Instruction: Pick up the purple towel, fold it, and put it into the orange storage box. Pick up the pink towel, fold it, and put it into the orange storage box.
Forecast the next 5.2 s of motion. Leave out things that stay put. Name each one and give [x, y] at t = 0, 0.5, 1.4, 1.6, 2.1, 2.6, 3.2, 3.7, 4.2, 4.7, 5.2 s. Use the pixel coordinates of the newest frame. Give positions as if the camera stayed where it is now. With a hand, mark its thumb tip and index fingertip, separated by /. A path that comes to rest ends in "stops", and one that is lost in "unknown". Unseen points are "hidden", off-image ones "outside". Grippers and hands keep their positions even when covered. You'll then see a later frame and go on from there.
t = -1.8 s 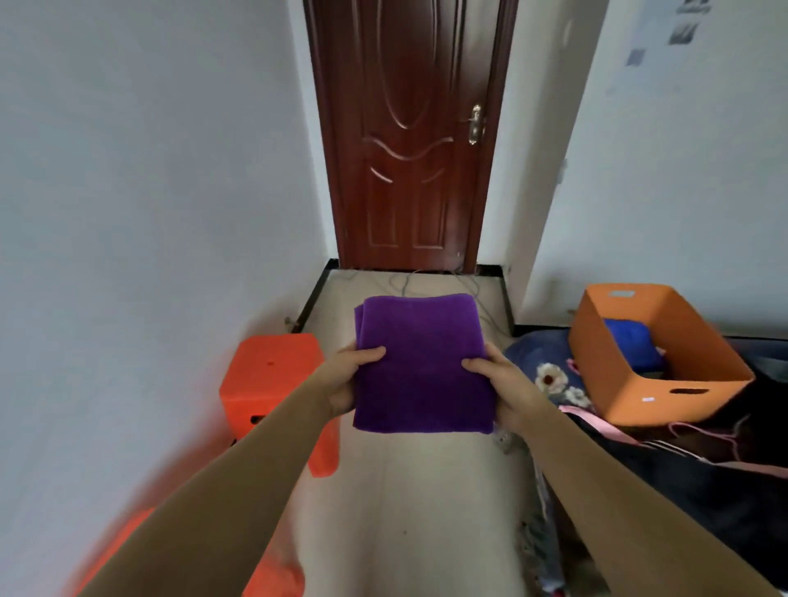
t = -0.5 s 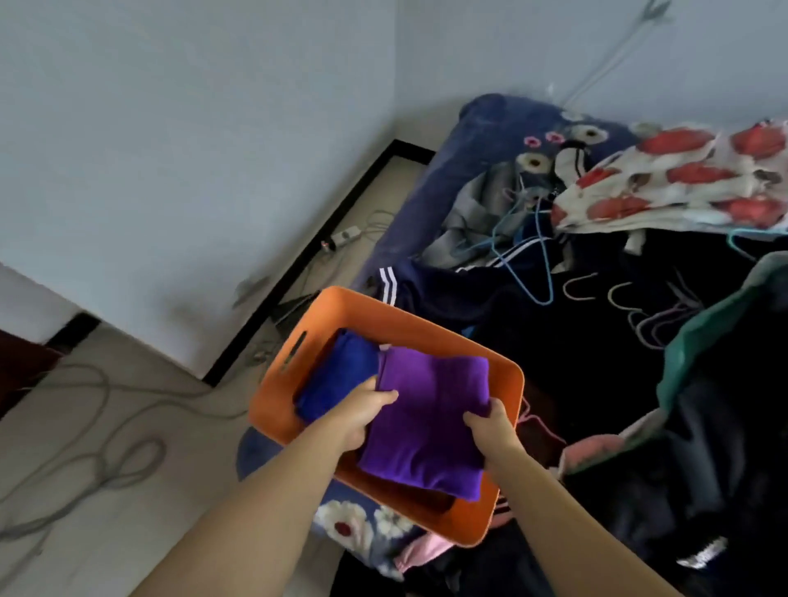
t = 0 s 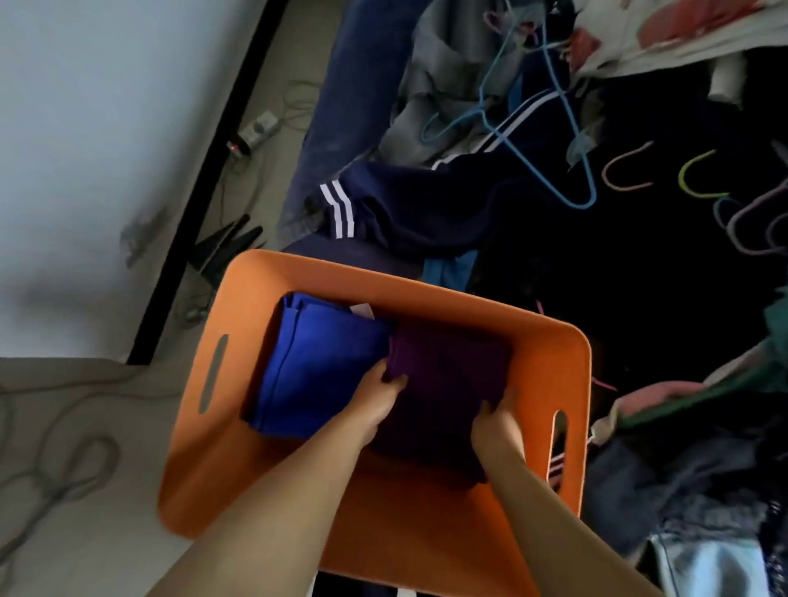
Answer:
purple towel: [443, 396] [442, 414] [527, 568] [527, 568] hidden hidden hidden hidden hidden hidden hidden
left hand: [405, 369]/[407, 352] [387, 358]/[378, 334] unknown
right hand: [486, 398]/[504, 381] [504, 370]/[516, 342] unknown

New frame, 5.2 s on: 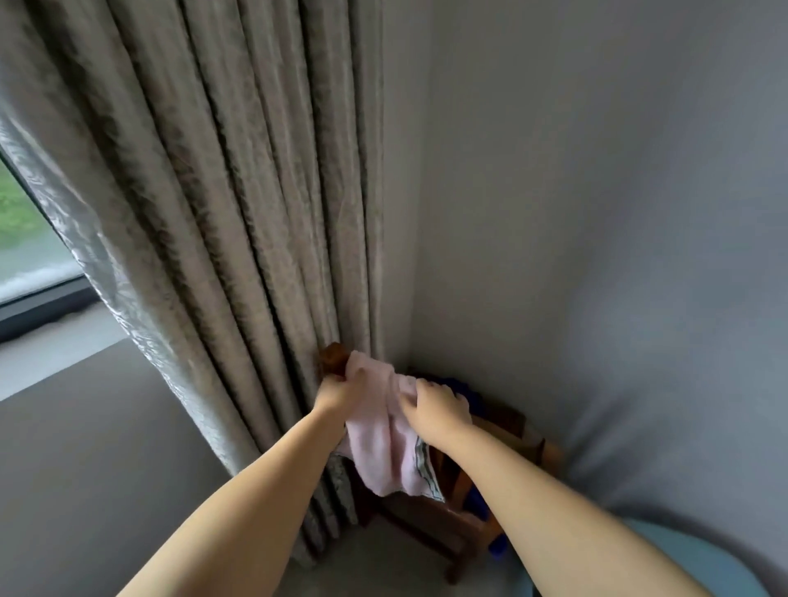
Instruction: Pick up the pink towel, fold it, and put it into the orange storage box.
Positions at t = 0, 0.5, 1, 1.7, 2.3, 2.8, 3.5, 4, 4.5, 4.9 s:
pink towel with striped edges: [382, 427] [430, 378] outside outside outside outside outside outside outside outside
left hand: [362, 367]/[358, 383] [440, 275]/[447, 292] outside outside outside [754, 329]/[746, 318] [720, 392]/[738, 392] [692, 401]/[687, 413] [650, 580]/[640, 581] outside
right hand: [401, 390]/[411, 391] [474, 307]/[467, 321] outside outside outside outside outside outside outside outside

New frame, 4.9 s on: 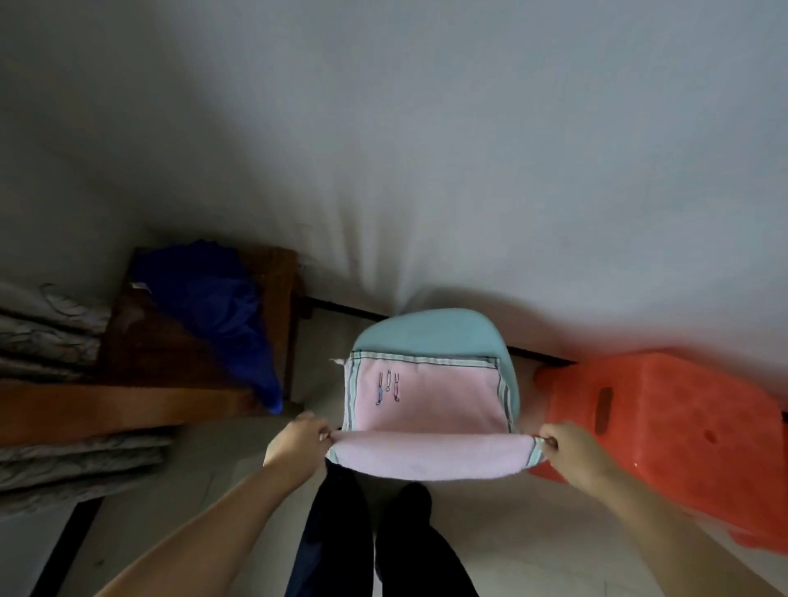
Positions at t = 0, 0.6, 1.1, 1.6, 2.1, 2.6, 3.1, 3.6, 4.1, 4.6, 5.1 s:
pink towel with striped edges: [431, 418] [426, 398] [428, 388] [448, 388] [408, 367] [400, 380] [413, 358] [621, 430] outside outside hidden
left hand: [332, 433]/[328, 438] [354, 343]/[350, 356] [364, 359]/[371, 353] [367, 355]/[372, 367] [346, 345]/[370, 363] [380, 358]/[362, 359] [394, 320]/[401, 324] [624, 372]/[632, 383] outside outside unknown
right hand: [546, 442]/[550, 453] [512, 362]/[509, 381] [477, 386]/[478, 397] [510, 381]/[514, 378] [382, 350]/[386, 333] [439, 368]/[450, 367] [437, 343]/[432, 346] [690, 450]/[664, 430] outside unknown

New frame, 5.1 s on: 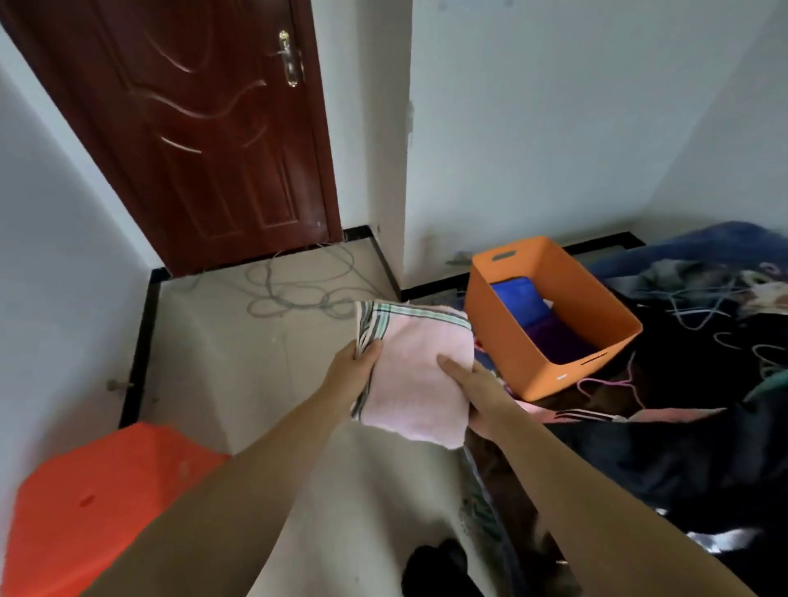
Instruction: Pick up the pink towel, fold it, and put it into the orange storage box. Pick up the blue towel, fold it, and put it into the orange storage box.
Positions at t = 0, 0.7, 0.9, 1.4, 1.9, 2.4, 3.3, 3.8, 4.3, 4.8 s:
pink towel with striped edges: [414, 372] [538, 274] [538, 290] [519, 313] [527, 290] [536, 258] hidden hidden hidden hidden
left hand: [379, 341]/[383, 347] [525, 262]/[522, 263] [525, 273]/[520, 273] [502, 285]/[503, 286] [508, 278]/[508, 267] [543, 203]/[545, 194] [168, 189]/[157, 167] outside unknown
right hand: [434, 358]/[435, 353] [551, 273]/[548, 279] [549, 295]/[551, 301] [520, 313]/[526, 324] [546, 294]/[561, 307] [577, 208]/[583, 198] [234, 183]/[228, 160] outside unknown

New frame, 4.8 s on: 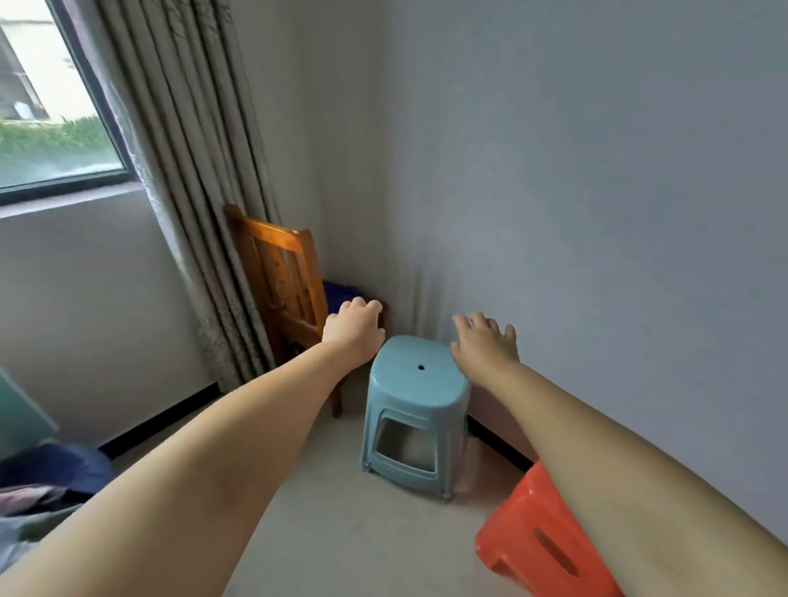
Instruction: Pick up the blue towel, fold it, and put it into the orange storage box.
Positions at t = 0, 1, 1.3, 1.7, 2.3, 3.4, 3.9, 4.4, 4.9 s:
blue towel: [341, 295] [341, 295] [341, 295] [341, 295] [337, 307] [409, 247] [414, 247] [430, 244] [416, 256]
left hand: [380, 324]/[377, 304] [351, 270]/[352, 264] [365, 285]/[365, 283] [363, 304]/[362, 298] [342, 318]/[344, 313] [395, 229]/[401, 233] [396, 214]/[399, 223] [391, 226]/[398, 243] [403, 221]/[406, 224]
right hand: [461, 340]/[459, 320] [397, 283]/[400, 280] [397, 297]/[402, 296] [391, 333]/[398, 332] [389, 342]/[393, 346] [422, 240]/[419, 239] [457, 218]/[458, 217] [459, 206]/[457, 211] [471, 225]/[472, 215]

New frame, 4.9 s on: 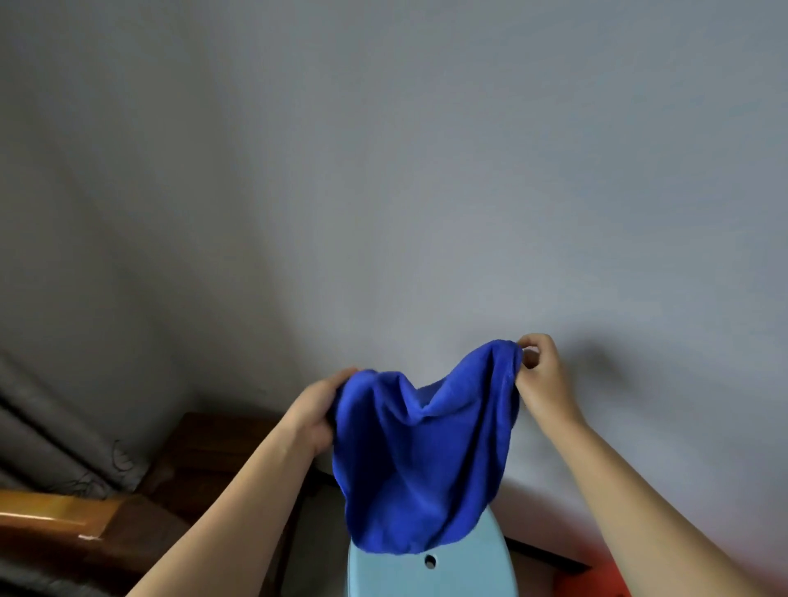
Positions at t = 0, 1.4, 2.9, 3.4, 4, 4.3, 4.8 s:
blue towel: [421, 449] [414, 409] [414, 399] [427, 421] [435, 429] [437, 435] [443, 402]
left hand: [363, 373]/[375, 384] [320, 310]/[337, 302] [303, 329]/[320, 327] [318, 344]/[334, 336] [343, 404]/[342, 411] [329, 377]/[326, 390] [341, 339]/[335, 346]
right hand: [509, 361]/[511, 345] [518, 381]/[517, 387] [556, 323]/[541, 319] [563, 378]/[543, 373] [570, 361]/[556, 358] [569, 391]/[558, 390] [562, 348]/[566, 358]

